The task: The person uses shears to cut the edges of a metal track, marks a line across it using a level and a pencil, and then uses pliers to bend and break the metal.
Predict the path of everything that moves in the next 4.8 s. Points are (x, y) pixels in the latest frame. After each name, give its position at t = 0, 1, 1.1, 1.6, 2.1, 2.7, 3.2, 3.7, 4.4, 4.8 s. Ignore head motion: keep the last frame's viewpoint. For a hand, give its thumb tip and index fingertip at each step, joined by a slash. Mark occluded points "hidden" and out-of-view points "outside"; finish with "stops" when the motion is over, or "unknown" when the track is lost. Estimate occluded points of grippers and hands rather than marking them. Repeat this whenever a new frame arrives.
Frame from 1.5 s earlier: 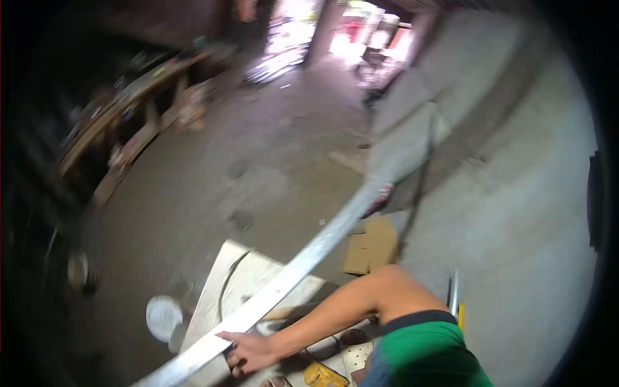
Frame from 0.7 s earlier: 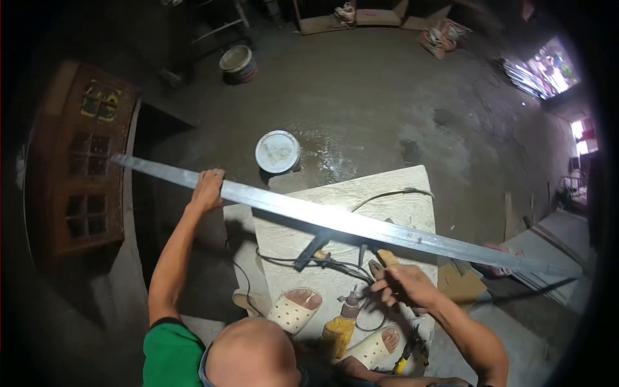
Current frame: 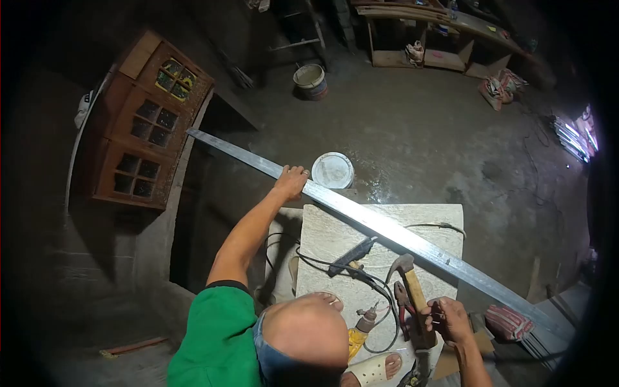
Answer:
long silver metal track: (387, 229) (407, 241) stops
tape measure with yellow strap: hidden (215, 341) (217, 347) (278, 339) (398, 296) (432, 316) (452, 321) (516, 322) (485, 282) (467, 271)
left hand: (296, 191)/(306, 173) (226, 350)/(222, 338) (228, 356)/(223, 338) (216, 372)/(205, 362) (385, 310)/(394, 282) (428, 311)/(426, 304) (385, 238)/(381, 235) (266, 130)/(266, 134) (246, 143)/(249, 149) (247, 149)/(250, 152)
right hand: (442, 296)/(430, 303) (426, 282)/(417, 289) (430, 283)/(420, 290) (433, 278)/(421, 285) (408, 315)/(423, 250) (429, 316)/(445, 280) (445, 325)/(456, 298) (505, 354)/(512, 337) (487, 292)/(490, 276) (470, 282)/(471, 267)

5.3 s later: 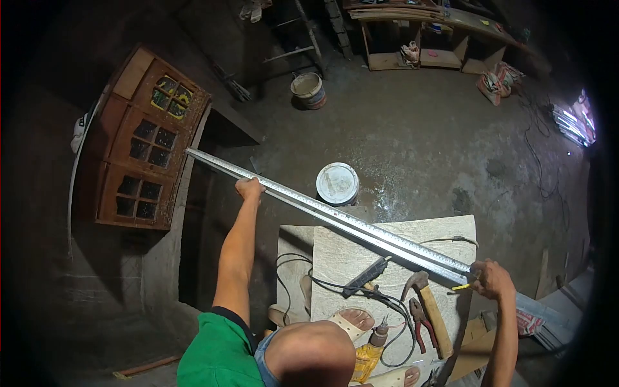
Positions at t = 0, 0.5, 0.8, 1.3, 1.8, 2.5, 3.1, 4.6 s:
long silver metal track: (389, 249) (389, 249) (389, 249) (389, 249) (389, 249) (389, 249) (389, 249) (431, 263)
tape measure with yellow strap: (476, 277) (479, 273) (481, 276) (476, 280) (476, 282) (475, 279) (474, 283) (484, 264)
left hand: (255, 177)/(258, 178) (261, 178)/(250, 177) (345, 201)/(344, 190) (381, 243)/(387, 229) (418, 267)/(426, 247) (437, 273)/(441, 253) (437, 276)/(440, 253) (439, 274)/(448, 255)
right hand: (477, 283)/(476, 268) (478, 281)/(478, 268) (478, 285)/(478, 269) (472, 293)/(475, 274) (472, 291)/(475, 274) (476, 288)/(475, 272) (472, 293)/(474, 275) (486, 269)/(484, 253)

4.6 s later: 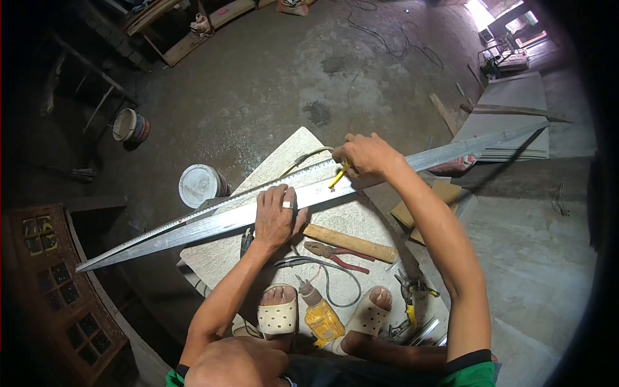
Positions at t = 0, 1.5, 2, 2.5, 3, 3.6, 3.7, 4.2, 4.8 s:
long silver metal track: (305, 195) (309, 193) (306, 193) (309, 187) (313, 197) (321, 216) (323, 216) (325, 222) (325, 221)
tape measure with yellow strap: (345, 163) (376, 226) (429, 270) (391, 324) stops
yellow-handled metal shears: (411, 293) (411, 293) (411, 293) (411, 293) (411, 293) (421, 291) (427, 290) (361, 285) (340, 276)
left hand: (303, 208)/(293, 187) (304, 208)/(295, 193) (302, 203)/(294, 189) (306, 194)/(291, 198) (309, 205)/(293, 215) (314, 219)/(302, 219) (315, 217)/(302, 218) (318, 223)/(297, 232) (318, 222)/(299, 231)
right hand: (352, 165)/(337, 153) (377, 231)/(362, 210) (425, 275)/(436, 247) (390, 325)/(399, 316) (422, 308)/(438, 279) (423, 311)/(434, 286) (429, 307)/(439, 288) (373, 318)/(373, 298) (347, 315)/(352, 285)

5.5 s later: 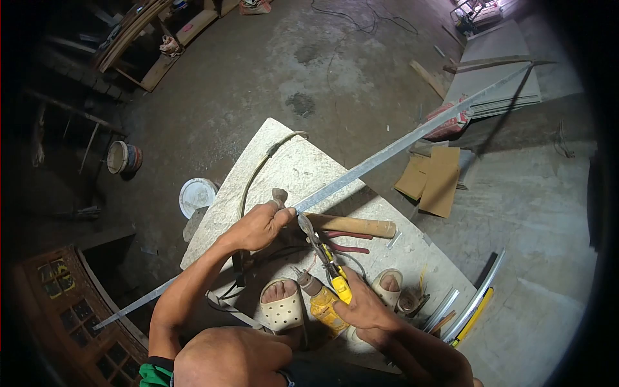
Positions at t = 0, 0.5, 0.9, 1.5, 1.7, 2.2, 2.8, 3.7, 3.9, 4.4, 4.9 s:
long silver metal track: (303, 206) (302, 205) (301, 208) (297, 207) (297, 204) (300, 208) (286, 192) (284, 186) stops
yellow-handled metal shears: (328, 259) (326, 258) (326, 256) (326, 255) (327, 255) (328, 251) (333, 250) (315, 237) (315, 239) (315, 237) (313, 234)
left hand: (292, 208)/(277, 219) (291, 208)/(280, 220) (291, 213)/(281, 220) (307, 222)/(282, 217) (304, 219)/(278, 218) (311, 221)/(279, 217) (277, 202)/(277, 198) (276, 199)/(270, 193) (276, 199)/(269, 194) (275, 198)/(272, 191) (278, 194)/(274, 190)
right hand: (337, 299)/(343, 264) (334, 298)/(341, 263) (332, 287)/(339, 268) (334, 287)/(339, 259) (334, 287)/(339, 258) (329, 272)/(338, 257) (342, 289)/(347, 260) (323, 278)/(336, 250) (323, 277)/(333, 251) (323, 277)/(331, 253) (318, 271)/(329, 256)

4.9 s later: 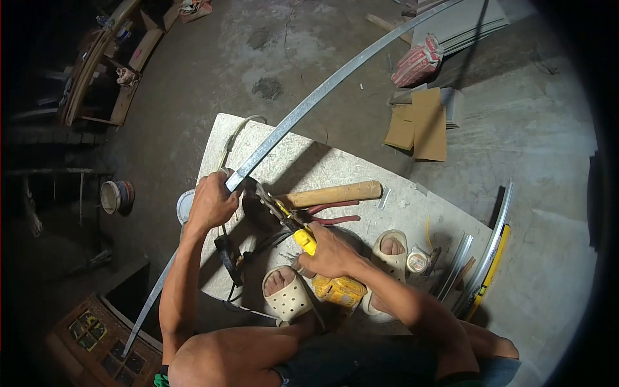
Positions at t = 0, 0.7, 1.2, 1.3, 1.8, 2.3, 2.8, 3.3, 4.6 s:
long silver metal track: (240, 175) (239, 176) (237, 175) (238, 175) (234, 168) (234, 174) (248, 201) (267, 194) (254, 189)
yellow-handled metal shears: (286, 216) (283, 213) (283, 211) (285, 211) (310, 212) (460, 228) (443, 254) (447, 251) (447, 251)
red-handled pliers: (322, 213) (322, 213) (322, 213) (322, 213) (322, 213) (322, 213) (322, 213) (319, 220) (347, 215)
left hand: (237, 186)/(234, 183) (234, 187)/(231, 182) (232, 185)/(226, 184) (230, 187)/(224, 186) (232, 177)/(225, 176) (236, 205)/(230, 186) (233, 234)/(242, 216) (248, 229)/(249, 218) (245, 226)/(251, 219)
right hand: (304, 253)/(313, 234) (298, 248)/(306, 230) (298, 246)/(307, 216) (300, 245)/(309, 217) (343, 253)/(344, 236) (476, 249)/(479, 222) (433, 270)/(450, 260) (353, 238)/(347, 227) (354, 245)/(348, 244)

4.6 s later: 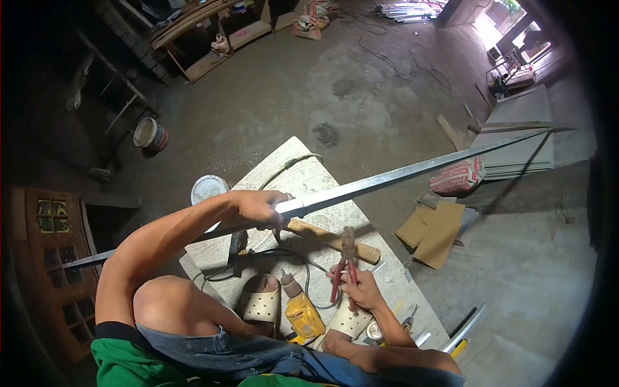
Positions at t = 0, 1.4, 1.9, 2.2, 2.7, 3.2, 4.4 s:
red-handled pliers: (347, 262) (315, 244) (315, 242) (318, 242) (315, 241) (320, 249) (314, 253)
left hand: (281, 226)/(287, 224) (283, 229)/(295, 223) (279, 227)/(292, 220) (281, 229)/(296, 220) (278, 231)/(291, 223) (280, 230)/(288, 222) (303, 237)/(306, 214)
right hand: (342, 285)/(337, 283) (306, 266)/(318, 262) (312, 262)/(318, 255) (316, 261)/(320, 243) (311, 260)/(319, 260) (317, 272)/(319, 255) (315, 277)/(323, 251)

